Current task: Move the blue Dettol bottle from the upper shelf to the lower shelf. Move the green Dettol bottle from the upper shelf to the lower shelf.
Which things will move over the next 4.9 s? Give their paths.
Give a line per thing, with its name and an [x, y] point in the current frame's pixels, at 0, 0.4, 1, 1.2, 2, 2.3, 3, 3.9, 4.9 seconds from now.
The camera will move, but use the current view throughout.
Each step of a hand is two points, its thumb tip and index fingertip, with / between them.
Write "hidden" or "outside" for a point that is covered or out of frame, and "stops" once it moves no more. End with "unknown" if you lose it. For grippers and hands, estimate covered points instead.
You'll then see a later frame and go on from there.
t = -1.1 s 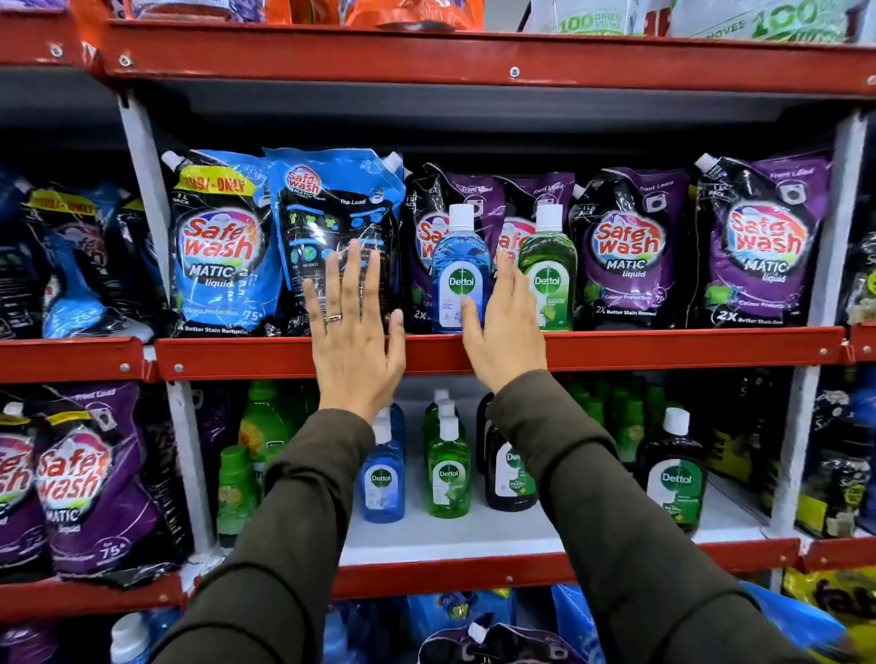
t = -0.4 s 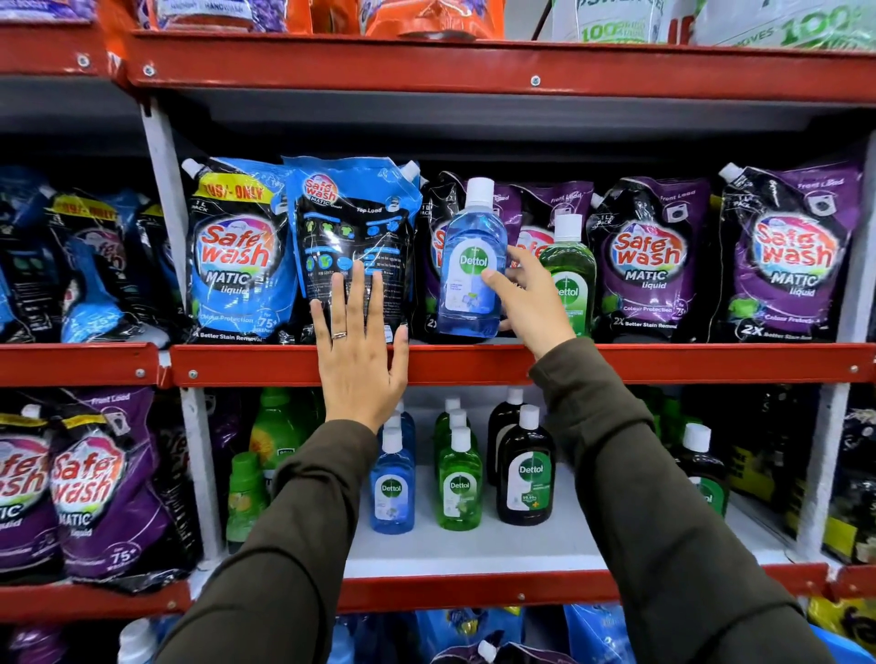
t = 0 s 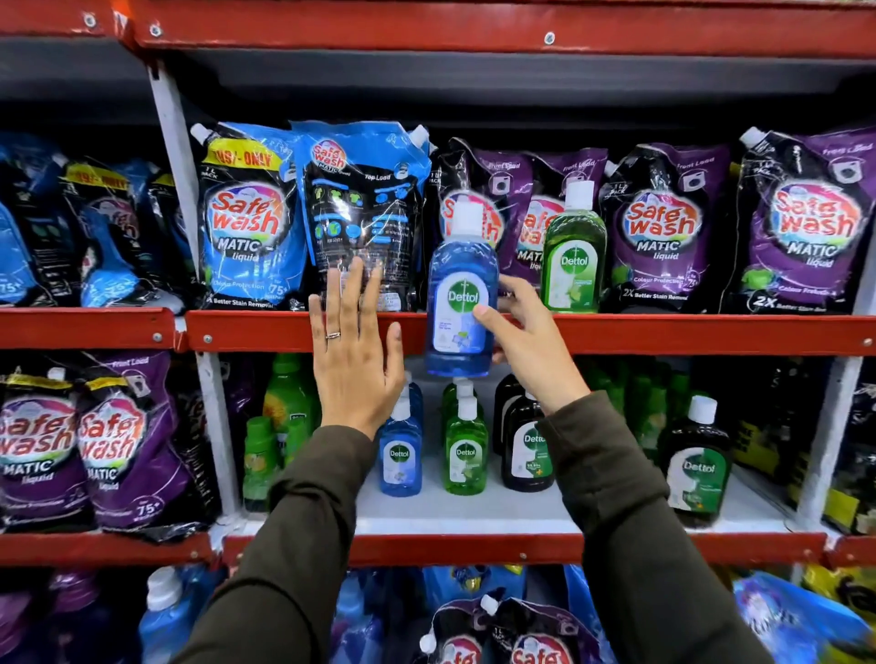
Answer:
blue Dettol bottle: [463, 294] [435, 427] [397, 475] [394, 475] stops
green Dettol bottle: [575, 252] [575, 252] [575, 252] [575, 252] [575, 252] [575, 252] [575, 249] [539, 381] [473, 476]
left hand: [389, 322]/[368, 268] [364, 462]/[358, 419] [359, 513]/[350, 493] [358, 513]/[351, 493] [430, 460]/[418, 415] [479, 388]/[472, 335] [491, 334]/[481, 290] [469, 437]/[458, 388] [455, 539]/[438, 491]
right hand: [478, 305]/[482, 278] [451, 442]/[457, 411] [409, 484]/[417, 461] [405, 486]/[415, 458] [483, 442]/[494, 406] [538, 369]/[560, 332] [579, 265]/[594, 240] [547, 394]/[557, 360] [481, 485]/[490, 458]

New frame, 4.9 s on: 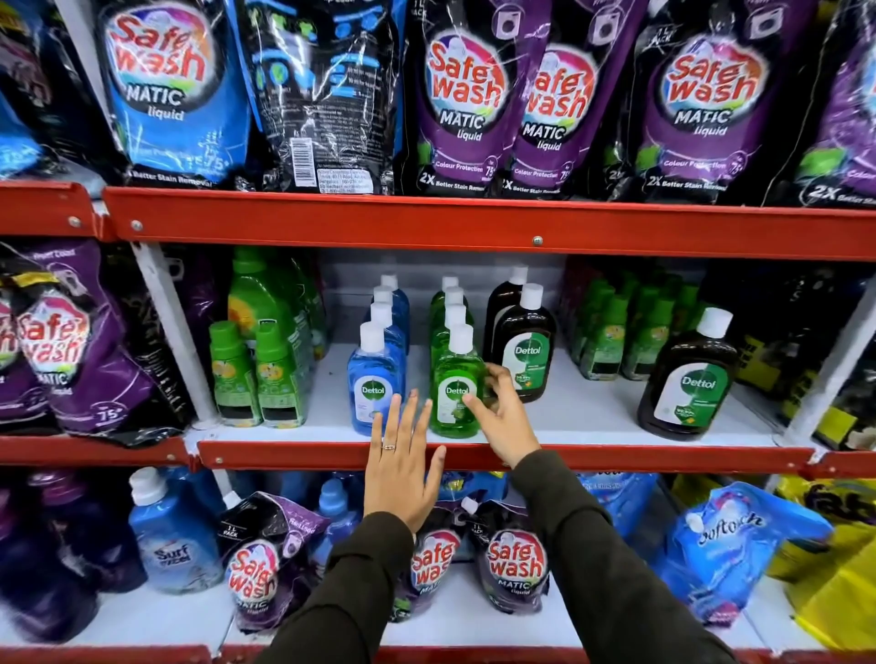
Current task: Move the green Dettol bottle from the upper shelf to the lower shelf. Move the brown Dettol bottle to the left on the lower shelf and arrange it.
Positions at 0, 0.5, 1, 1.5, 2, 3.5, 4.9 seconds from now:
brown Dettol bottle: [690, 378] [690, 378] [691, 377] [652, 378] [541, 375] stops
left hand: [437, 447]/[421, 401] [438, 447]/[420, 402] [438, 448]/[421, 403] [439, 448]/[421, 405] [437, 449]/[423, 401] [486, 403]/[465, 365] [351, 383]/[339, 365]
right hand: [467, 395]/[477, 369] [571, 379]/[589, 363] [671, 380]/[721, 371] [654, 386]/[681, 372] [546, 390]/[565, 367] [577, 397]/[568, 383] [398, 401]/[402, 380]

